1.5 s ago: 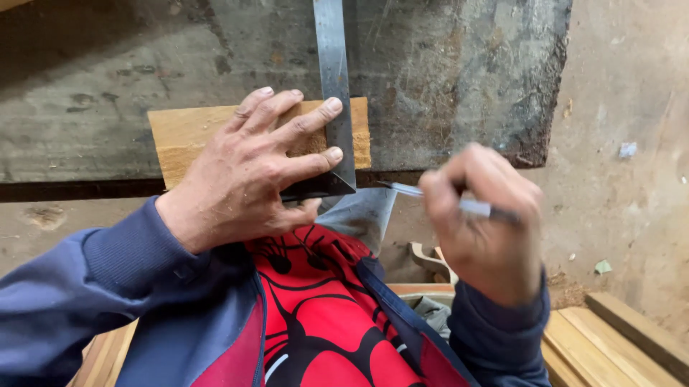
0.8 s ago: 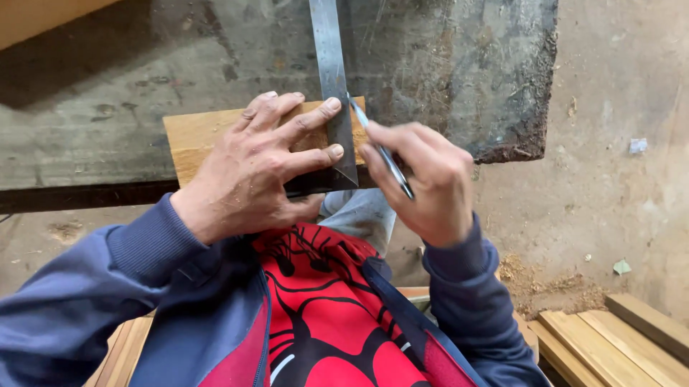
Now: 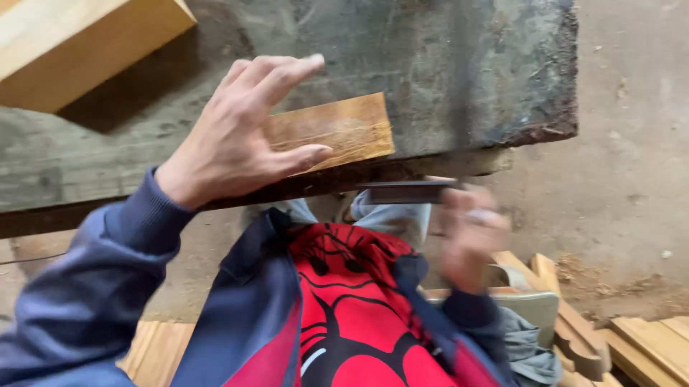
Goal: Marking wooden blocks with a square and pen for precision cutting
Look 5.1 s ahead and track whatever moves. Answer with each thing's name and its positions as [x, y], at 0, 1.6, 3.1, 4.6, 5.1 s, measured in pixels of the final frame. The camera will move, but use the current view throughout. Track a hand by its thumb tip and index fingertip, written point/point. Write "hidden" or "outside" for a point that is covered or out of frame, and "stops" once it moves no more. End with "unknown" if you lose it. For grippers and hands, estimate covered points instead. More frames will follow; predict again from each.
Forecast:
short wooden block: [307, 138] [317, 120] [329, 66] [344, 81] [345, 83]
metal try square with black handle: [461, 118] [569, 267] [376, 100] [386, 100] [387, 102]
ballpoint pen: [479, 217] hidden [432, 135] [435, 137] [436, 140]
left hand: [328, 152]/[320, 64] [339, 156]/[322, 90] [330, 44]/[333, 34] [341, 51]/[347, 43] [342, 53]/[347, 44]
right hand: [461, 200]/[454, 197] [599, 250]/[588, 252] [397, 131]/[398, 141] stops

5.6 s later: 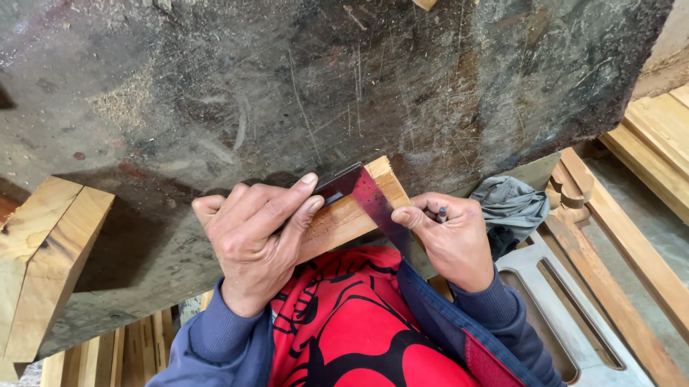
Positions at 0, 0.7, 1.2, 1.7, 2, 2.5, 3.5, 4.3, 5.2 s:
short wooden block: [328, 220] [326, 227] [325, 229] [328, 229] [329, 233] [309, 269] [286, 250] [279, 232] [282, 234]
metal try square with black handle: [380, 212] [378, 216] [381, 219] [382, 223] [384, 228] [601, 316] [364, 146] [349, 134] [349, 140]
ballpoint pen: [439, 214] [491, 246] [425, 247] [444, 281] [476, 307] outside [432, 260] [415, 251] [416, 257]
left hand: [313, 191]/[314, 180] [315, 194]/[311, 182] [316, 196]/[315, 187] [315, 195]/[313, 185] [312, 200]/[311, 192] [391, 285]/[380, 260] [351, 280]/[361, 243] [327, 272]/[354, 244] [336, 274]/[355, 243]
right hand: [394, 210]/[401, 221] [516, 236]/[463, 207] [409, 243]/[410, 233] [428, 272]/[427, 266] [458, 288]/[451, 277] outside/[553, 338] [380, 249]/[380, 238] [380, 253]/[371, 236] [411, 255]/[394, 247]

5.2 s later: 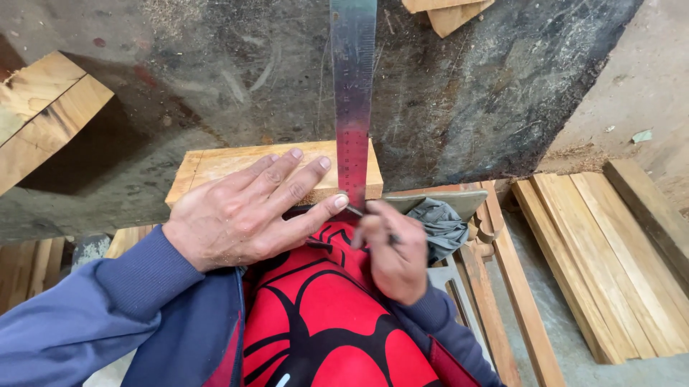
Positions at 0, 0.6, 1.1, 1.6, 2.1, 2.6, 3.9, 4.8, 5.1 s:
short wooden block: [274, 174] [275, 178] [273, 182] [269, 228] [244, 214] [261, 192] [279, 191] [279, 220] [284, 205]
metal try square with black handle: [353, 113] [357, 122] [355, 120] [614, 237] [646, 297] [492, 273] [425, 268] [460, 268] [466, 276]
ballpoint pen: [374, 224] [392, 259] [376, 234] [550, 319] [578, 355] [516, 348] [467, 306] [474, 307] [481, 314]
left hand: [311, 217]/[334, 197] [310, 227]/[339, 201] [309, 223]/[334, 202] [223, 182]/[287, 118] [235, 217]/[232, 202] [241, 193]/[259, 182] [274, 215]/[241, 179] [251, 236]/[263, 206] [255, 218]/[261, 191]
right hand: [372, 219]/[356, 214] [385, 256]/[386, 247] [355, 218]/[343, 212] [539, 285]/[529, 279] [591, 332]/[610, 312] [483, 309]/[495, 282] [445, 279]/[439, 265] [440, 275]/[445, 268] [452, 282]/[457, 273]

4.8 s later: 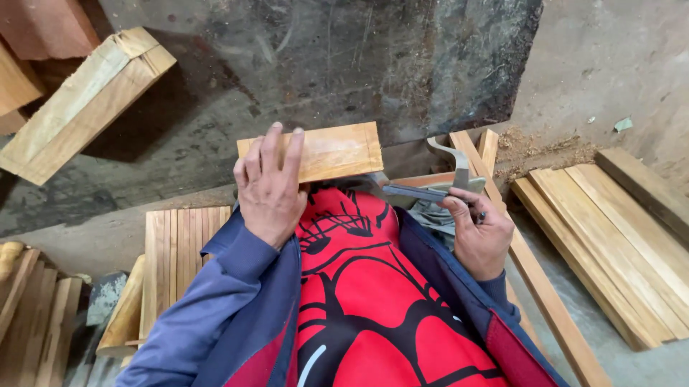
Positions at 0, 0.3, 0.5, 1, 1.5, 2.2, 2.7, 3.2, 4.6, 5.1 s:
short wooden block: [310, 154] [310, 152] [302, 137] [309, 138] [320, 150] [325, 147] [326, 142] [334, 139] [335, 148] [336, 148]
metal try square with black handle: [460, 185] [466, 191] [468, 192] [450, 194] [399, 207] [373, 158] [466, 176] [369, 157] [372, 182] [371, 182]
ballpoint pen: [477, 215] [484, 221] [483, 222] [481, 224] [428, 182] [389, 162] [477, 203] [384, 176] [406, 141] [404, 140]
left hand: [286, 179]/[297, 141] [286, 175]/[293, 136] [293, 143]/[287, 116] [288, 152]/[297, 140] [365, 182]/[369, 168] [339, 122]/[344, 111] [354, 153]/[365, 126] [329, 121]/[321, 98] [332, 135]/[337, 121] [331, 135]/[336, 121]
right hand: [444, 193]/[447, 189] [456, 198]/[459, 193] [455, 200]/[458, 195] [451, 202]/[451, 193] [406, 160]/[391, 170] [367, 143]/[370, 131] [471, 174]/[457, 178] [369, 158]/[358, 169] [380, 132]/[377, 114] [378, 131]/[374, 114]

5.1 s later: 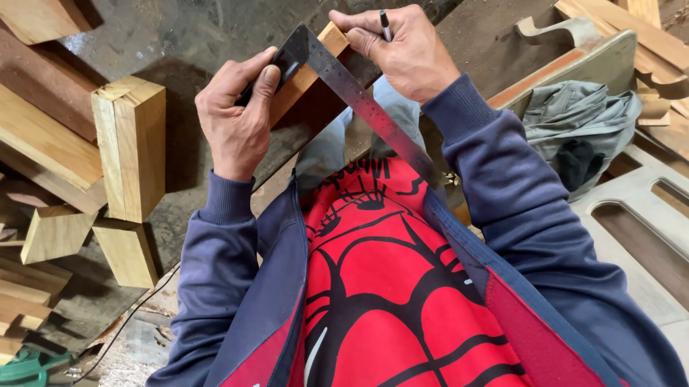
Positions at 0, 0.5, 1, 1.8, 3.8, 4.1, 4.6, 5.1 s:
short wooden block: [296, 81] [295, 84] [296, 82] [289, 82] [219, 119] [241, 73] [268, 69] [249, 78]
metal try square with black handle: [357, 99] [357, 100] [357, 98] [352, 95] [504, 60] outside outside outside
ballpoint pen: [385, 26] [384, 30] [386, 28] [417, 23] [523, 214] outside [597, 72] [656, 125]
left hand: [273, 68]/[271, 49] [274, 69]/[272, 50] [275, 68]/[272, 51] [274, 69]/[268, 49] [404, 228]/[425, 196] [310, 81]/[248, 25] [324, 94]/[274, 47] [326, 98]/[262, 57]
right hand: [344, 35]/[333, 19] [344, 36]/[333, 19] [344, 36]/[333, 19] outside/[394, 16] [487, 176]/[469, 147] outside [596, 17]/outside [663, 52]/[685, 46]

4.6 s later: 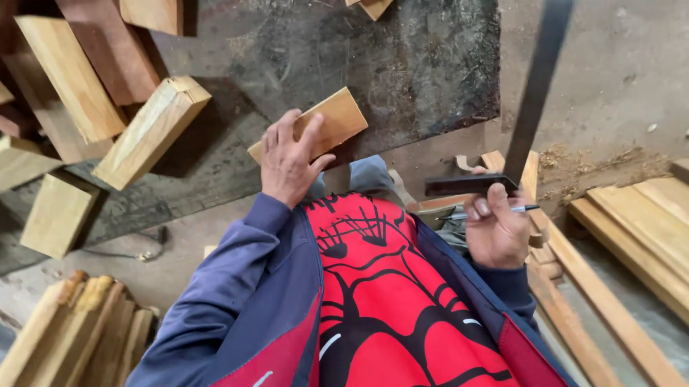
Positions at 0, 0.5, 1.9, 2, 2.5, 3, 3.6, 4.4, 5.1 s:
short wooden block: [310, 129] [299, 131] [309, 88] [309, 84] [310, 75] [304, 76] [297, 82] stops
metal try square with black handle: [532, 108] [552, 158] [350, 113] [349, 110] [348, 101] [348, 107] [345, 112] stops
ballpoint pen: [490, 213] [508, 249] [384, 127] [385, 127] [386, 126] [411, 118] [372, 127] [383, 145] [383, 121]
left hand: [330, 156]/[315, 115] [334, 161]/[305, 118] [318, 93]/[317, 87] [318, 94]/[318, 87] [318, 91]/[319, 85] [321, 97]/[318, 87] [321, 98]/[316, 91] [322, 99]/[317, 91] [321, 101]/[319, 99]
right hand: [495, 186]/[500, 175] [516, 216]/[523, 217] [365, 113]/[365, 105] [365, 114]/[365, 106] [367, 114]/[367, 107] [420, 106]/[411, 101] [368, 128]/[366, 118] [376, 142]/[374, 139] [366, 120]/[368, 119]

